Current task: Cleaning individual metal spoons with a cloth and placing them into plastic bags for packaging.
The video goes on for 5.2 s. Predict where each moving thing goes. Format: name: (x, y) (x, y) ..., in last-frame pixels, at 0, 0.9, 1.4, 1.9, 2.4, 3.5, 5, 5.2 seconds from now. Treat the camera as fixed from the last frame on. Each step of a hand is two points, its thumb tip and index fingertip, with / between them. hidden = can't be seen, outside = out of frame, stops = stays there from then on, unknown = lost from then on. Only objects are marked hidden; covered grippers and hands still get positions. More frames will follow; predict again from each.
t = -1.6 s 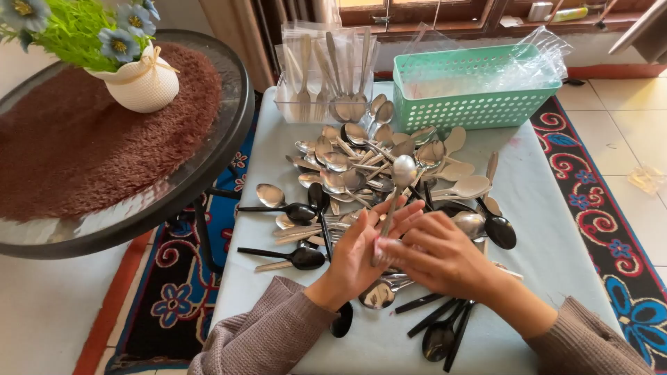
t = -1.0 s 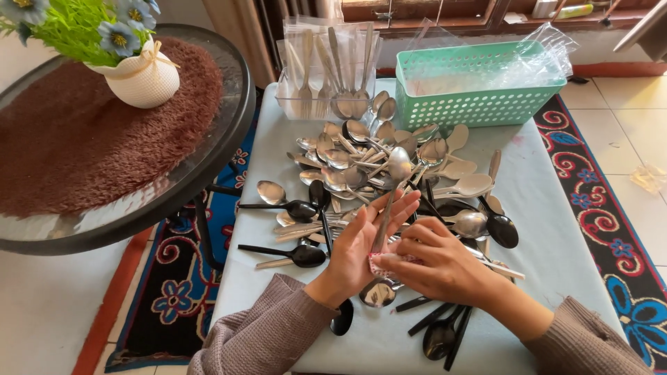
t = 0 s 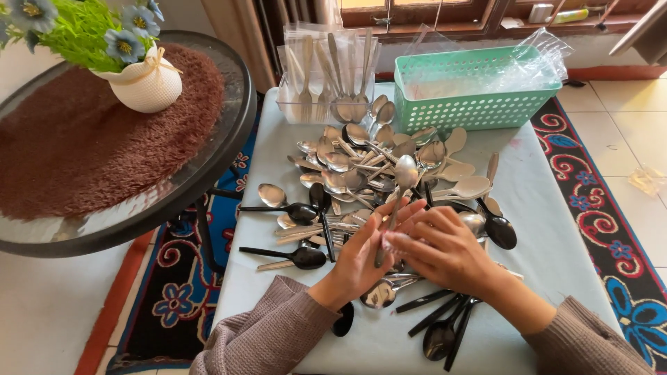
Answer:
metal spoon: (397, 204) (398, 204) (393, 204) (395, 204) (397, 204) (416, 223) (410, 220) (408, 218)
small pink and white cloth: (385, 244) (388, 257) (381, 264) (384, 258) (382, 263) (446, 193) (432, 202) (430, 193)
left hand: (370, 219)/(406, 199) (374, 218)/(405, 199) (367, 212)/(403, 195) (365, 213)/(403, 193) (365, 212)/(405, 195) (402, 235)/(422, 220) (394, 231)/(415, 218) (393, 227)/(416, 217)
right hand: (396, 249)/(387, 240) (394, 258)/(385, 253) (387, 267)/(377, 262) (390, 259)/(379, 254) (389, 266)/(378, 261) (444, 195)/(444, 180) (435, 210)/(429, 194) (439, 208)/(432, 193)

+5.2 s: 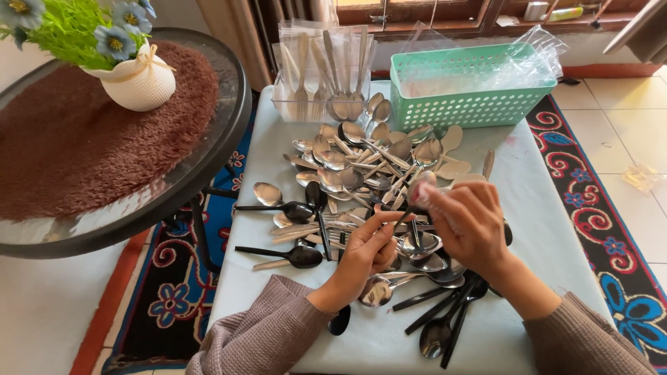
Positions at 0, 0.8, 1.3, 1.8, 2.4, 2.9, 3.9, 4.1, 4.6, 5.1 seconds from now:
right hand: (434, 206)/(427, 192) (435, 198)/(427, 188) (437, 196)/(427, 185) (442, 190)/(437, 182) (430, 197)/(427, 187) (431, 197)/(425, 189) (427, 202)/(419, 194) (429, 198)/(424, 191) (436, 194)/(430, 183) (427, 199)/(422, 190)

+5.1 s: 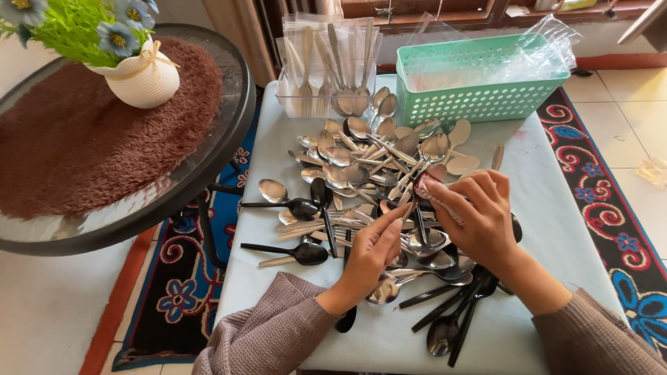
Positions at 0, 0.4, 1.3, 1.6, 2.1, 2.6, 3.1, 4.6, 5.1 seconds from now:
metal spoon: (407, 214) (405, 212) (402, 212) (402, 208) (403, 205) (400, 204) (398, 202) (397, 200) (392, 198)
small pink and white cloth: (428, 192) (426, 191) (415, 205) (406, 216) (399, 222) (395, 227) (395, 229) (390, 232) (390, 229)
left hand: (394, 224)/(411, 205) (390, 220)/(410, 204) (382, 214)/(408, 199) (381, 214)/(404, 200) (377, 211)/(410, 191) (374, 209)/(408, 189) (369, 208)/(405, 189) (370, 203)/(407, 186) (366, 200)/(404, 184)
right hand: (434, 196)/(429, 186) (431, 199)/(426, 188) (422, 212)/(414, 198) (417, 224)/(407, 214) (411, 230)/(399, 219) (409, 235)/(394, 224) (403, 237)/(393, 225) (397, 238)/(392, 226) (402, 231)/(391, 222)

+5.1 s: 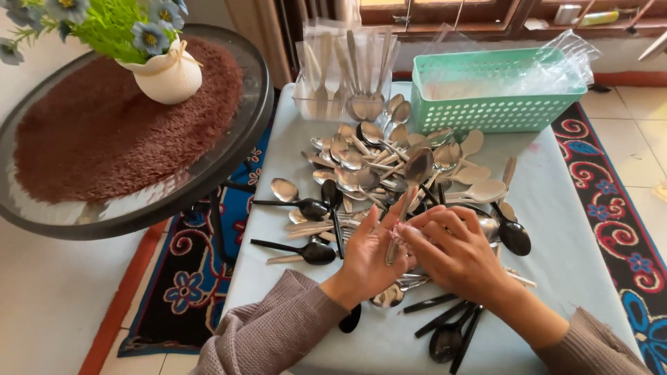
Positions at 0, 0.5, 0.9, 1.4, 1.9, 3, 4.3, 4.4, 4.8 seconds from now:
small pink and white cloth: (400, 235) (397, 244) (391, 266) (390, 269) (391, 270) (396, 253) (394, 263) (401, 245) (395, 264)
left hand: (378, 205)/(417, 192) (374, 205)/(417, 192) (373, 206)/(414, 190) (375, 211)/(419, 196) (376, 209)/(419, 195) (374, 207)/(417, 193) (380, 210)/(421, 195) (376, 212)/(417, 195) (392, 216)/(426, 199)
right hand: (413, 238)/(402, 229) (403, 259)/(397, 238) (399, 270)/(388, 263) (395, 273)/(385, 261) (396, 275)/(386, 265) (405, 258)/(395, 247) (399, 271)/(390, 258) (407, 253)/(397, 240) (403, 273)/(392, 260)

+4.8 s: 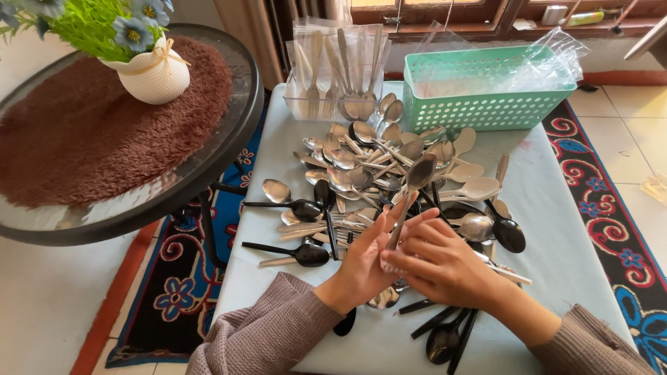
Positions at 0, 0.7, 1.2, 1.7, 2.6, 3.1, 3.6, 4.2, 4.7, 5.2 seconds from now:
metal spoon: (404, 208) (415, 220) (414, 225) (414, 225) (418, 230) (418, 226) (415, 222) (417, 224) stops
small pink and white cloth: (389, 262) (422, 208) (424, 207) (424, 208) (423, 208) (426, 205) (428, 202) (449, 192) (451, 189) (442, 192)
left hand: (385, 214)/(418, 195) (414, 235)/(423, 209) (411, 238)/(424, 210) (413, 240)/(425, 211) (416, 245)/(427, 216) (414, 243)/(426, 214) (411, 238)/(421, 208) (414, 244)/(424, 213) stops
right hand: (397, 272)/(386, 259) (430, 210)/(423, 201) (426, 213)/(426, 205) (432, 215)/(425, 206) (435, 212)/(425, 206) (435, 210)/(427, 201) (438, 208)/(435, 200) (454, 194)/(451, 186) (459, 193)/(456, 183) (445, 200)/(448, 193)

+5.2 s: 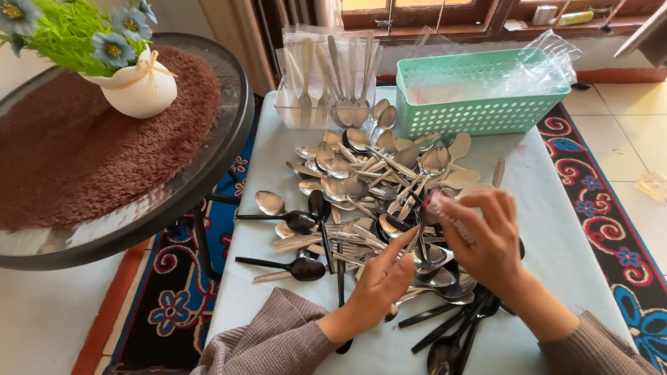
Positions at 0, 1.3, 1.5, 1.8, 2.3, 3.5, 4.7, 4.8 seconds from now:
metal spoon: (416, 237) (415, 240) (407, 237) (412, 237) (405, 232) (391, 223) stops
small pink and white cloth: (437, 204) (443, 200) (417, 219) (422, 219) (402, 245) (382, 286) (385, 274) (381, 288)
left hand: (410, 259)/(421, 228) (408, 259)/(421, 229) (402, 253)/(415, 224) (401, 253)/(418, 223) (366, 222)/(418, 214) (356, 220)/(402, 204) (357, 216)/(400, 205) (358, 218)/(402, 209)
right hand: (440, 212)/(443, 206) (449, 206)/(450, 202) (423, 228)/(418, 218) (427, 229)/(425, 217) (416, 253)/(404, 241) (393, 290)/(376, 282) (399, 276)/(381, 272) (395, 290)/(379, 285)

